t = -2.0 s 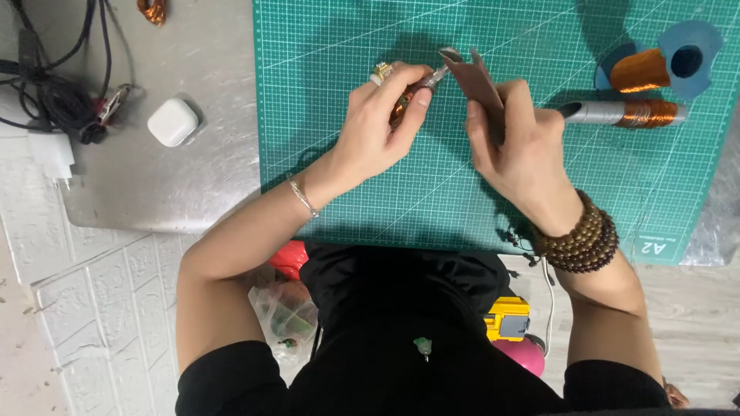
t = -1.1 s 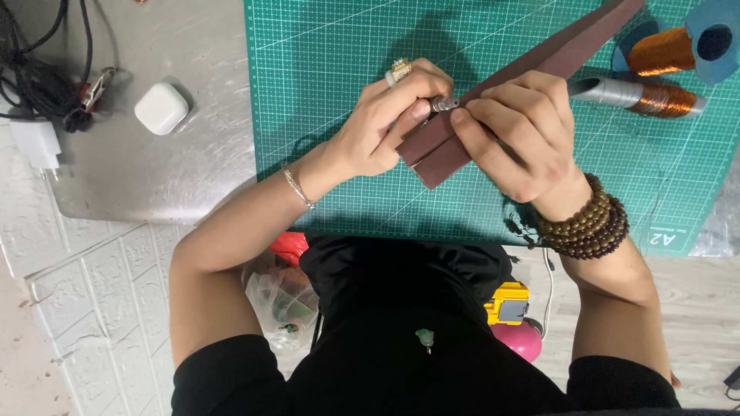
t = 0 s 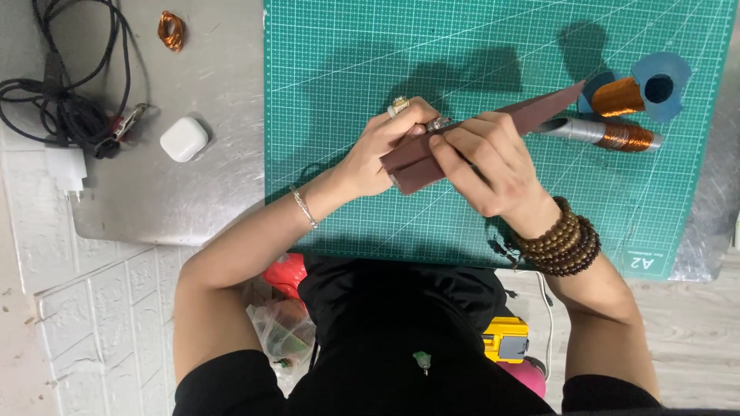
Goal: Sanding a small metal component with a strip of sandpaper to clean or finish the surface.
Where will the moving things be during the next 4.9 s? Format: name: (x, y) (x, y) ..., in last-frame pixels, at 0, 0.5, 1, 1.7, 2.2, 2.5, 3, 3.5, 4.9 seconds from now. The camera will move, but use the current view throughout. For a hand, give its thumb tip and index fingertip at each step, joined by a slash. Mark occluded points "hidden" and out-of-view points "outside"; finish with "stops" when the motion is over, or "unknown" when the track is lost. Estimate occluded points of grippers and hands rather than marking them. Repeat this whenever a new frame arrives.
reddish-brown folded sandpaper strip: (480, 125) (476, 132) (479, 134) (479, 146) (488, 128) (480, 126) (475, 123) (515, 100) (469, 151)
small metal component with copper winding: (431, 127) (433, 128) (435, 129) (425, 133) (416, 146) (414, 141) (410, 136) (407, 108) (442, 132)
left hand: (421, 128)/(439, 143) (422, 133)/(437, 141) (423, 140)/(440, 146) (415, 126)/(443, 134) (456, 159)/(448, 149) (450, 148)/(447, 140) (443, 137)/(442, 139) (414, 112)/(425, 115) (430, 145)/(441, 148)
right hand: (438, 132)/(434, 143) (437, 139)/(433, 148) (446, 140)/(442, 146) (488, 142)/(476, 133) (487, 117)/(486, 121) (475, 116)/(479, 117) (450, 119)/(458, 126) (486, 96)/(482, 116) (476, 142)/(453, 144)

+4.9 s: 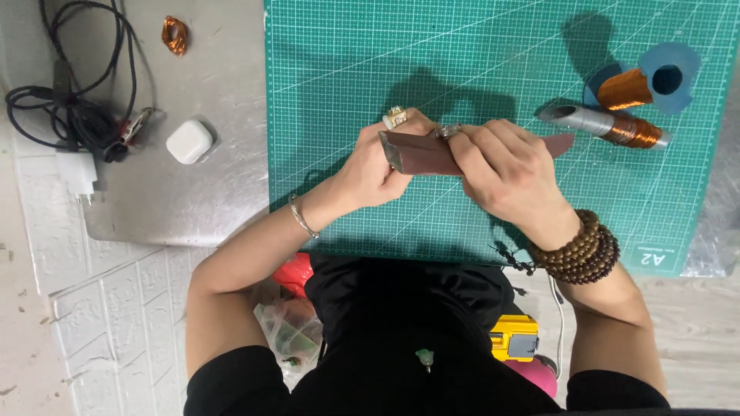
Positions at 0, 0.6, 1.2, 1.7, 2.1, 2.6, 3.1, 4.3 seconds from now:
reddish-brown folded sandpaper strip: (468, 150) (471, 148) (466, 146) (467, 143) (466, 144) (466, 142) (470, 140) (457, 139)
small metal component with copper winding: (441, 132) (441, 125) (440, 126) (435, 122) (439, 124) (440, 119) (431, 113) (437, 119)
left hand: (429, 145)/(440, 148) (424, 136)/(434, 151) (426, 139)/(438, 146) (423, 137)/(435, 143) (429, 139)/(438, 144) (425, 134)/(438, 138) (412, 132)/(424, 131) (418, 132)/(431, 139)
right hand: (475, 141)/(452, 143) (467, 141)/(454, 141) (461, 139)/(451, 140) (467, 136)/(454, 142) (464, 135)/(449, 140) (464, 133)/(450, 135) (475, 131)/(455, 135) (456, 136)/(443, 130)

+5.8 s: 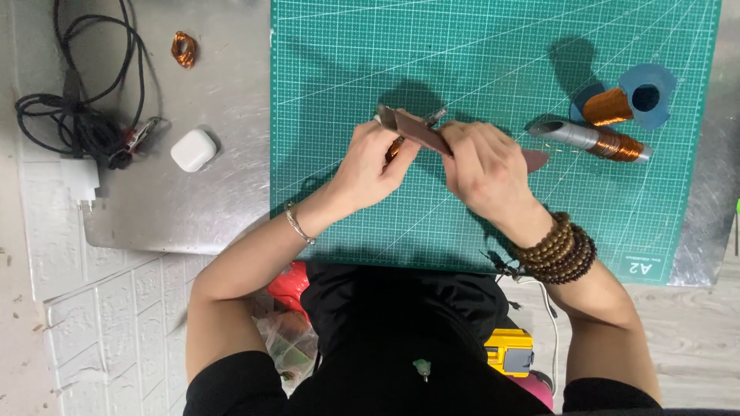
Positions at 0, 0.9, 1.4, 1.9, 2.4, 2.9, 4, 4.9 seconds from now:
reddish-brown folded sandpaper strip: (445, 141) (452, 135) (462, 129) (472, 160) (476, 166) (469, 164) (473, 159) (450, 128)
small metal component with copper winding: (400, 142) (406, 144) (409, 143) (426, 142) (430, 152) (429, 145) (431, 139) (408, 142)
left hand: (414, 135)/(425, 142) (421, 137)/(429, 139) (419, 137)/(431, 138) (432, 158)/(435, 145) (424, 151)/(441, 145) (435, 158)/(433, 140) (439, 166)/(438, 140) (432, 141)/(434, 134)
right hand: (446, 141)/(440, 136) (451, 131)/(451, 135) (454, 138)/(469, 153) (451, 147)/(443, 148) (455, 151)/(440, 160) (448, 152)/(442, 151) (443, 146)/(445, 148) (446, 136)/(464, 143)

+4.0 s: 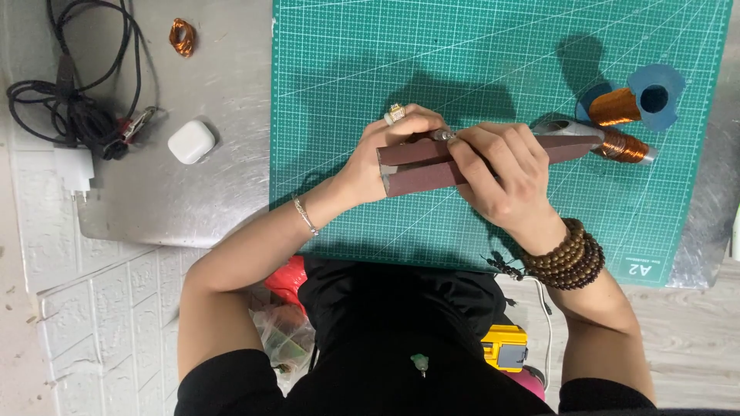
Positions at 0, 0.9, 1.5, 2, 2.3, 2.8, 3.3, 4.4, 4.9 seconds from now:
reddish-brown folded sandpaper strip: (480, 157) (457, 124) (447, 124) (442, 127) (442, 126) (445, 130) (444, 129) (444, 123) (443, 122)
small metal component with copper winding: (437, 135) (413, 138) (413, 132) (410, 134) (409, 134) (403, 131) (405, 133) (417, 131) (420, 125)
left hand: (445, 163)/(444, 136) (438, 137)/(440, 129) (432, 125)/(432, 122) (424, 125)/(434, 129) (422, 125)/(433, 126) (418, 122)/(432, 122) (422, 122)/(434, 123) (425, 124)/(429, 125) (424, 124)/(428, 119)
right hand: (450, 143)/(451, 145) (453, 132)/(470, 140) (444, 127)/(451, 127) (445, 128)/(450, 131) (447, 126)/(450, 134) (451, 126)/(451, 132) (445, 125)/(447, 130) stops

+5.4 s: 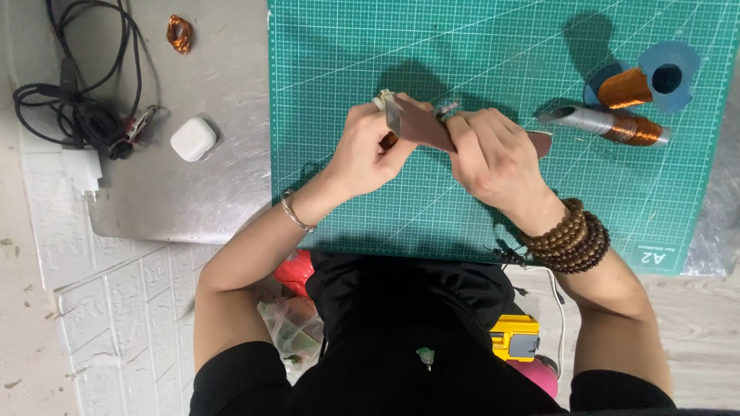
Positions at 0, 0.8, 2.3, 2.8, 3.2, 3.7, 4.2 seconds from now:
reddish-brown folded sandpaper strip: (451, 133) (468, 159) (484, 150) (484, 152) (491, 147) stops
small metal component with copper winding: (439, 112) (434, 142) (437, 130) (439, 131) (445, 126) stops
left hand: (419, 120)/(431, 129) (424, 149)/(434, 151) (443, 149)/(439, 125) (445, 156)/(443, 125) (449, 153)/(451, 123) stops
right hand: (460, 125)/(448, 123) (459, 145)/(447, 145) (457, 137)/(455, 132) (461, 141)/(458, 136) (482, 129)/(461, 140) (484, 131)/(465, 140) (478, 136)/(463, 138)

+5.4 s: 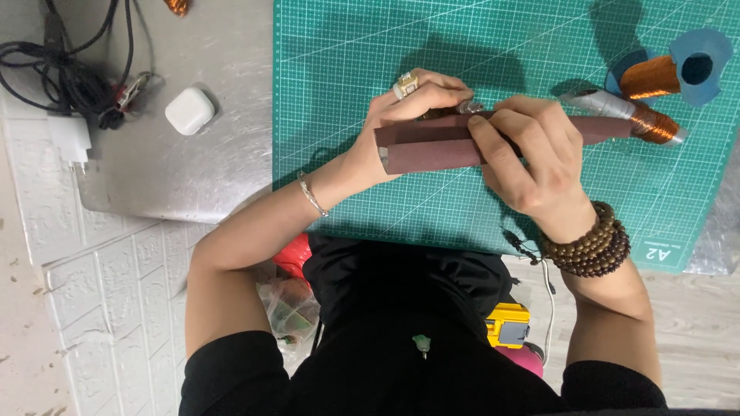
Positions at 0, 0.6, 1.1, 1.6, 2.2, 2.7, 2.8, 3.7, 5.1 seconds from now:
reddish-brown folded sandpaper strip: (499, 139) (492, 138) (491, 143) (487, 142) (497, 141) (482, 143) (489, 138) (493, 140) (482, 144)
right hand: (491, 124)/(477, 117) (478, 124)/(471, 123) (490, 127)/(475, 126) (476, 138)/(471, 127) (500, 129)/(484, 126) (488, 127)/(463, 126) (495, 128)/(478, 127) (483, 125)/(476, 119) (479, 142)/(461, 125)

